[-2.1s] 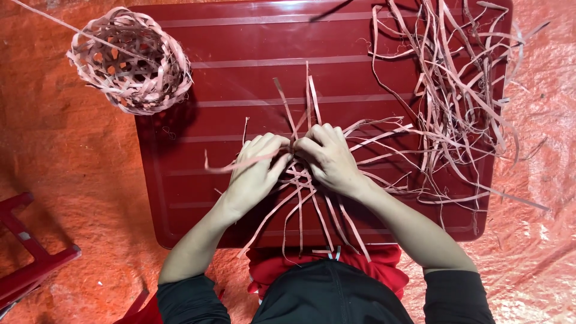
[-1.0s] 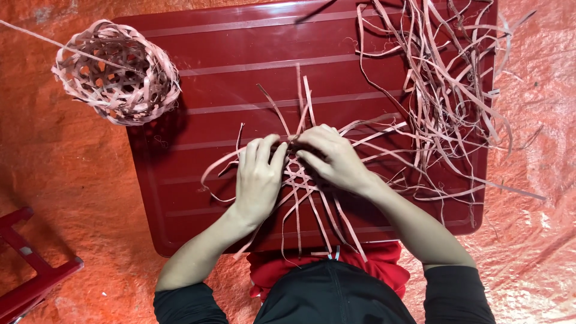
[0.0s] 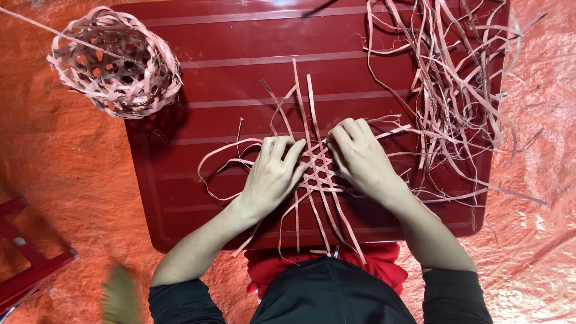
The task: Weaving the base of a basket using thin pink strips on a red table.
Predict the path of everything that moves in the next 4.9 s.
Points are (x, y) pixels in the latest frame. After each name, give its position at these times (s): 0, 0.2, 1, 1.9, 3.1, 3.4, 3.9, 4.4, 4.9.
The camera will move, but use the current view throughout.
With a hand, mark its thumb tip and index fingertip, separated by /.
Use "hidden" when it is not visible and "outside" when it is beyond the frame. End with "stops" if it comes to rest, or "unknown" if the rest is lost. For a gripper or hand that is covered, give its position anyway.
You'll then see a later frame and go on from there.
flat woven pink basket base: (315, 170) (315, 170) (314, 170) (305, 173) (293, 184) (290, 187) stops
left hand: (305, 163)/(303, 143) (305, 164)/(303, 146) (307, 165)/(312, 141) (294, 163)/(298, 147) (290, 154)/(300, 141) (292, 160)/(300, 153) (292, 161)/(293, 157) (291, 169)/(286, 163) (282, 183)/(283, 179)
right hand: (330, 145)/(331, 140) (331, 147)/(332, 144) (332, 154)/(333, 151) (316, 151)/(310, 144) (296, 165)/(290, 164) (292, 171)/(287, 170) (297, 166)/(288, 168) (303, 170)/(296, 165) (293, 166)/(292, 161)

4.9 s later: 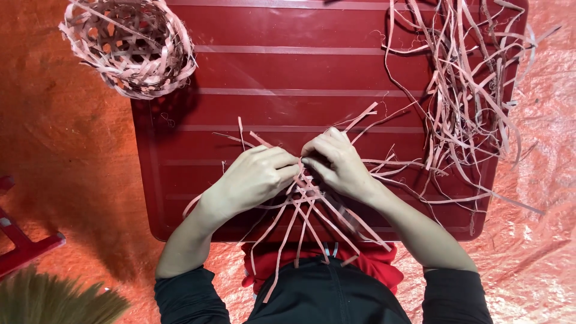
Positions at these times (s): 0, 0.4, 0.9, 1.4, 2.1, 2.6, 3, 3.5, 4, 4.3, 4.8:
flat woven pink basket base: (301, 183) (300, 183) (298, 183) (297, 183) (294, 183) (295, 183) (295, 182) (298, 178) (296, 178) (294, 177) (292, 174)
left hand: (291, 176)/(293, 173) (293, 183)/(319, 166) (295, 238)/(322, 202) (296, 161)/(231, 107) (279, 161)/(292, 128) (244, 164)/(250, 136) (314, 192)/(320, 170) (280, 180)/(276, 163) (271, 173)/(278, 164) (273, 172)/(282, 163) (284, 170)/(281, 150)
right hand: (303, 160)/(303, 155) (304, 159)/(304, 155) (304, 158)/(307, 158) (302, 160)/(304, 155) (301, 157)/(302, 155) (306, 158)/(305, 159) (302, 159)/(304, 155) (308, 162)/(311, 157) (304, 160)/(303, 159) (297, 166)/(289, 157) (295, 160)/(286, 150)

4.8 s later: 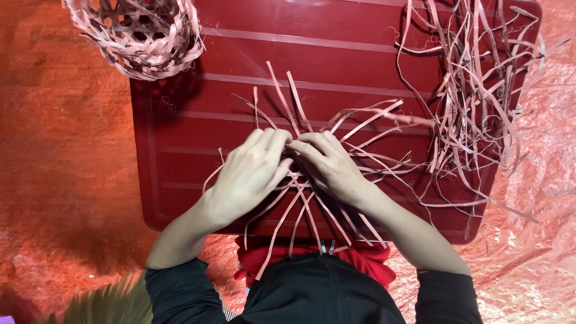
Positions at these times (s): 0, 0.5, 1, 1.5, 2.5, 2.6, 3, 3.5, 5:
flat woven pink basket base: (296, 169) (295, 170) (296, 170) (299, 168) (307, 168) (309, 168) (313, 170) (311, 173) (300, 172)
left hand: (288, 164)/(286, 143) (272, 157)/(270, 150) (276, 155)/(277, 150) (280, 157)/(291, 151) (290, 170)/(295, 167) (293, 175)/(299, 172) (299, 154)/(313, 133) (308, 165)/(306, 142) (294, 153)/(294, 145)
right hand: (300, 155)/(292, 143) (298, 156)/(291, 150) (300, 156)/(294, 151) (305, 158)/(298, 146) (300, 156)/(299, 148) (301, 153)/(299, 147) (306, 153)/(311, 153) (302, 157)/(305, 148) (295, 157)/(293, 149)

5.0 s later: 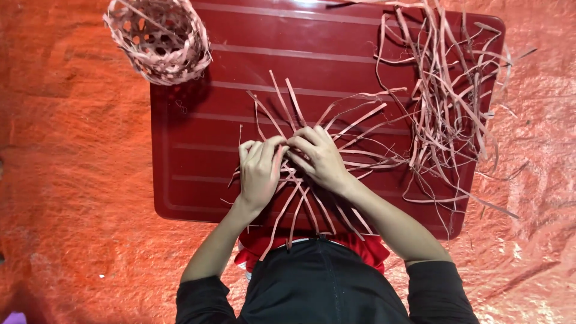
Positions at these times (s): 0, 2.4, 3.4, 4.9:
left hand: (286, 147)/(286, 140) (361, 283)/(336, 289) (281, 147)/(272, 135) (284, 152)/(284, 149)

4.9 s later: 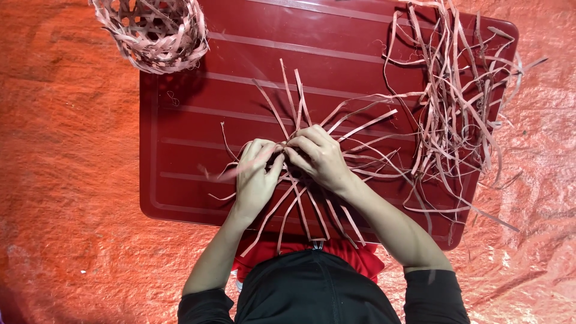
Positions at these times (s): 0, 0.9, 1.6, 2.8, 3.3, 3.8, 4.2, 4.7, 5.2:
flat woven pink basket base: (292, 165) (293, 164) (307, 163) (303, 167) (305, 165) (290, 185) (286, 172) (291, 145) (288, 144)
pile of loose pink strips: (452, 110) (452, 110) (452, 110) (452, 110) (452, 110) (452, 110) (452, 110) (452, 110) (467, 98)
left hand: (283, 156)/(282, 152) (281, 150)/(283, 143) (288, 150)/(285, 143) (295, 157)/(285, 148) (296, 174)/(271, 149) (281, 178)/(285, 130) (272, 150)/(267, 136) (280, 125)/(270, 117) (271, 125)/(268, 123)
right hand: (287, 148)/(290, 145) (291, 143)/(290, 141) (329, 136)/(325, 127) (320, 144)/(315, 144) (337, 149)/(330, 143) (308, 188)/(304, 174) (317, 172)/(311, 155) (384, 119)/(365, 95) (405, 118)/(473, 63)

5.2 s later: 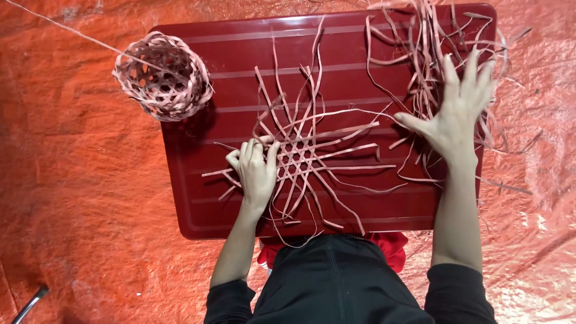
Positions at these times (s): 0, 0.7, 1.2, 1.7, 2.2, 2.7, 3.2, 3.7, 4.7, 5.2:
flat woven pink basket base: (294, 157) (292, 159) (293, 158) (287, 167) (289, 170) (287, 169) (286, 168) (289, 168) (293, 166) (296, 159)
pile of loose pink strips: (449, 86) (463, 83) (449, 80) stops
left hand: (276, 144)/(273, 142) (275, 146)/(271, 142) (279, 150)/(262, 142) (274, 153)/(270, 153) (272, 156)/(271, 153) (275, 161)/(281, 149) (271, 159)/(273, 153) (274, 160)/(276, 160) (274, 159)/(284, 145) (263, 155)/(278, 142)
right hand: (394, 115)/(447, 55) (437, 91)/(458, 59) (403, 136)/(395, 132) (288, 139)/(280, 134) (298, 148)/(296, 147) (299, 150)/(295, 147) (297, 146)/(294, 148) (299, 151)/(297, 149) (319, 146)/(309, 139) (331, 213)/(324, 199)

